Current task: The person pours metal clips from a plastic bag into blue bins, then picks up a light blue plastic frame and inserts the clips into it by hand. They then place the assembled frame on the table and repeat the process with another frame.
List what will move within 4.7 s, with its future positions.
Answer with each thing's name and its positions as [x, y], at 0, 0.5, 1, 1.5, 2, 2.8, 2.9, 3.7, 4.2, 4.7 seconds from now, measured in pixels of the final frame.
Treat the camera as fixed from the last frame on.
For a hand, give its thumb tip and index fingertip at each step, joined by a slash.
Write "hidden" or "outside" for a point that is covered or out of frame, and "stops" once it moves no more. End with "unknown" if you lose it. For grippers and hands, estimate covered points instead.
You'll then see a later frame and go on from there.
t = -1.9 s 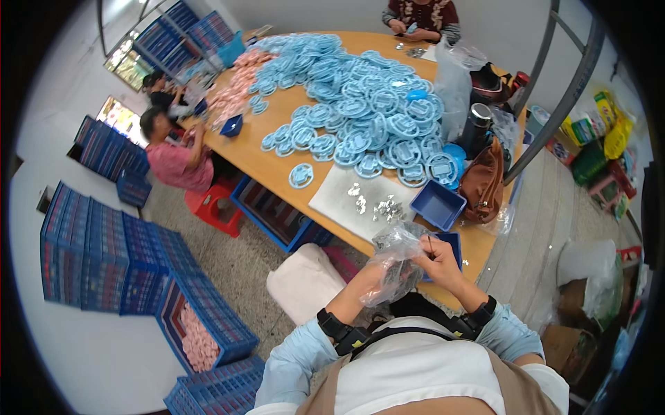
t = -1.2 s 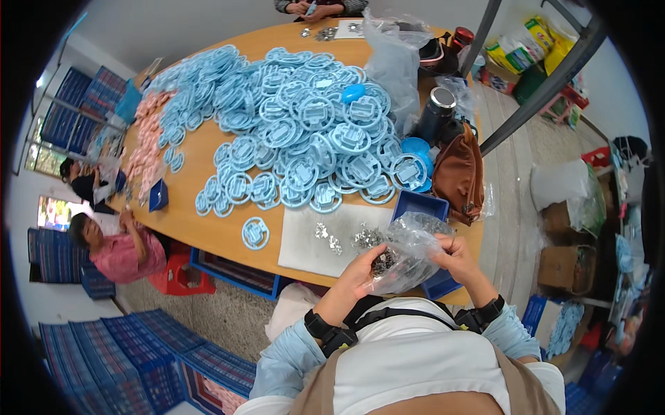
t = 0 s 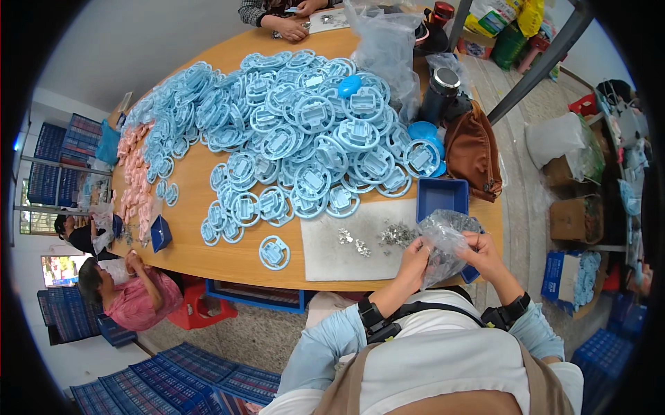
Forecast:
small clear plastic bag of metal clips: [441, 252] [425, 247] [452, 224] [492, 217] [490, 211] [383, 189] [379, 186] [412, 178] [370, 185] [364, 198]
fuller clear plastic bag of metal clips: [460, 225] [457, 222] [465, 229] [473, 236] [484, 237] [389, 215] [379, 207] [428, 191] [403, 219] [408, 249]
thin metal pick tool: hidden hidden hidden hidden hidden hidden hidden [465, 153] [442, 183] hidden
handful of metal clips: [417, 258] [412, 252] [433, 213] [433, 194] [439, 202] stops
left hand: [435, 242]/[435, 237] [420, 237]/[422, 238] [443, 195]/[443, 205] [438, 182]/[437, 184] [433, 170]/[431, 168] [365, 186]/[367, 184] [361, 186]/[363, 185] [413, 185]/[408, 162] [411, 204]/[411, 203] [410, 237]/[425, 237]
right hand: [457, 254]/[454, 253] [450, 254]/[448, 251] [486, 231]/[480, 227] [519, 231]/[517, 225] [524, 226]/[518, 221] [413, 179]/[406, 179] [416, 169]/[408, 167] [442, 173]/[433, 169] [423, 206]/[424, 205] [433, 197]/[425, 208]

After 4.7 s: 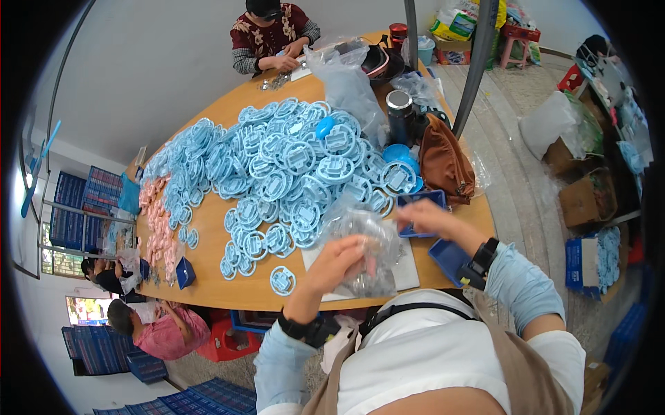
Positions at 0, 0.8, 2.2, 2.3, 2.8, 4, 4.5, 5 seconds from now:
fuller clear plastic bag of metal clips: [366, 259] [390, 289] [400, 293] [400, 293] [404, 289] [480, 278] [492, 273] [489, 272]
handful of metal clips: hidden hidden hidden hidden [386, 280] [432, 250] [460, 254] [457, 249]
left hand: [365, 249]/[381, 247] [408, 301]/[415, 276] [422, 296]/[423, 279] [422, 298]/[424, 281] [398, 282]/[399, 276] [441, 236]/[444, 240] [456, 243]/[456, 238] [490, 275]/[490, 270]
right hand: [398, 212]/[397, 223] [385, 258]/[379, 277] [399, 277]/[394, 287] [400, 276]/[395, 286] [394, 273]/[390, 283] [490, 269]/[479, 270] [502, 264]/[491, 267] [490, 259]/[477, 263]

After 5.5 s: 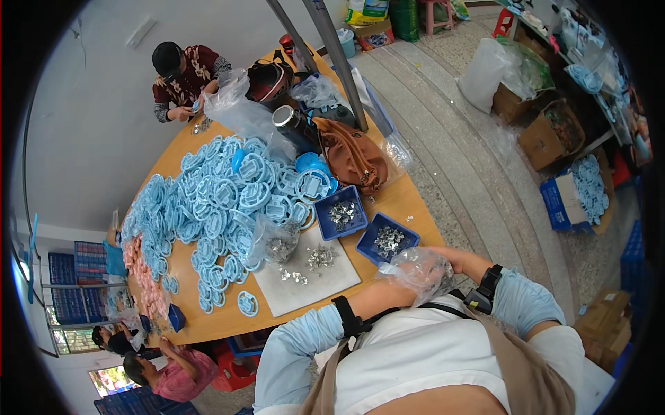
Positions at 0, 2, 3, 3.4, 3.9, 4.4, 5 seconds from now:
fuller clear plastic bag of metal clips: [419, 275] [407, 275] [410, 268] [408, 258] [411, 251] [421, 245] [436, 243]
handful of metal clips: hidden hidden [410, 261] [403, 251] [389, 241] [384, 235] [377, 231]
left hand: [432, 293]/[441, 271] [423, 288]/[427, 266] [424, 260]/[424, 254] [423, 250]/[421, 245] [407, 243]/[407, 238] [400, 237]/[397, 227] [390, 228]/[387, 223]
right hand: [420, 249]/[410, 260] [406, 241]/[397, 267] [407, 252]/[398, 267] [410, 243]/[401, 258] [418, 243]/[406, 243] [436, 238]/[421, 233] [442, 233]/[433, 231]

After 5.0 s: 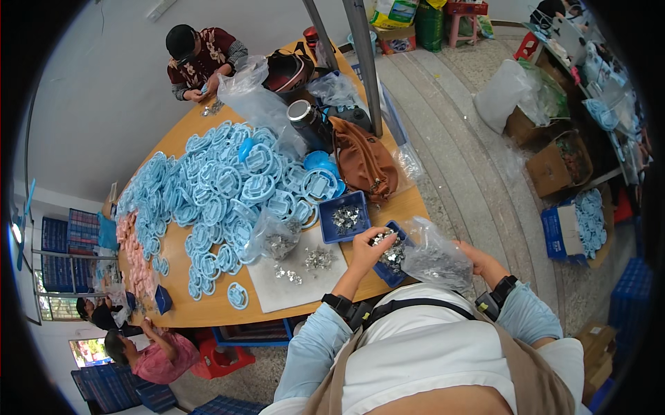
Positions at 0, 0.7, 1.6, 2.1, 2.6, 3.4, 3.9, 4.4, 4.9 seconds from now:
fuller clear plastic bag of metal clips: [437, 259] [446, 254] [456, 246] [450, 231] [380, 240] [364, 280] [383, 302] [390, 282] [384, 313]
handful of metal clips: [381, 240] [391, 250] stops
left hand: [395, 238]/[392, 233] [361, 257]/[356, 249] [364, 260]/[363, 255] [338, 249]/[332, 241] [286, 268]/[284, 265] [358, 306]/[357, 291] [402, 325]/[398, 301] [400, 290]/[399, 277] [394, 327]/[392, 297]
right hand: [445, 251]/[436, 246] [454, 244]/[443, 245] [445, 232]/[434, 234] [444, 242]/[434, 246] [379, 259]/[371, 262] [364, 287]/[356, 289] [374, 299]/[363, 301] [380, 279]/[375, 281] [383, 221]/[380, 230]

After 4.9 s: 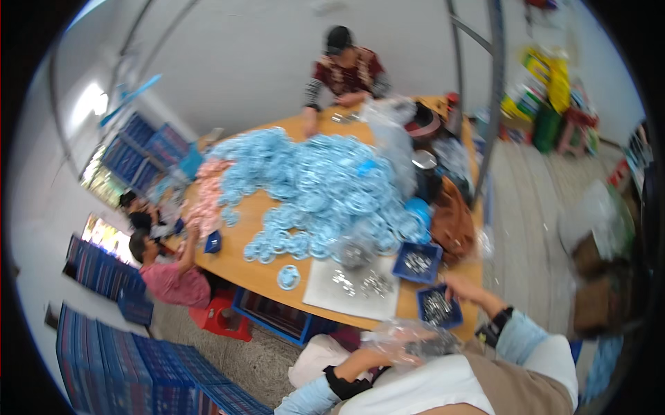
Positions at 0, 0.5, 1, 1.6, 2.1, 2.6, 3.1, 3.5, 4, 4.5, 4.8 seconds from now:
fuller clear plastic bag of metal clips: [414, 343] [399, 345] [405, 343] stops
left hand: [413, 359]/[427, 334] [402, 368]/[413, 333] [405, 372]/[416, 331] [403, 376]/[419, 334] [407, 378]/[420, 335] [408, 378]/[420, 335] [410, 377]/[423, 337] [415, 376]/[422, 333] [412, 379]/[425, 337] stops
right hand: [447, 277]/[440, 284] [472, 287]/[468, 279] [475, 287]/[471, 279] [475, 294]/[471, 288] [469, 295]/[464, 290] [470, 285]/[465, 279] [475, 287]/[470, 280] [475, 292]/[471, 286] [477, 292]/[472, 287] [472, 294]/[468, 288] [478, 291]/[473, 285]

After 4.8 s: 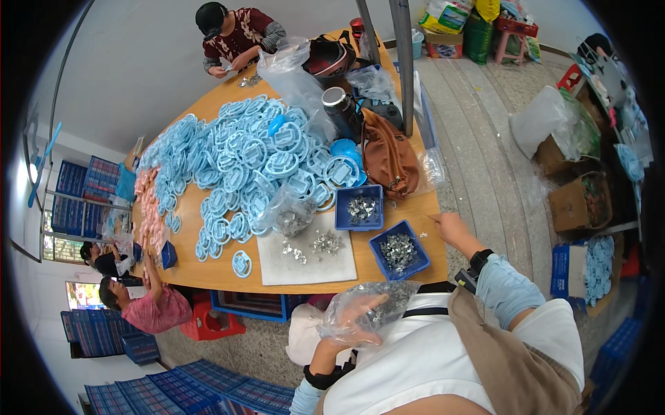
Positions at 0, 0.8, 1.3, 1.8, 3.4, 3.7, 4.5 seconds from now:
right hand: [438, 222]/[432, 216] [431, 217]/[425, 211] [444, 222]/[439, 214] [473, 245]/[469, 237] [437, 228]/[430, 222] unknown

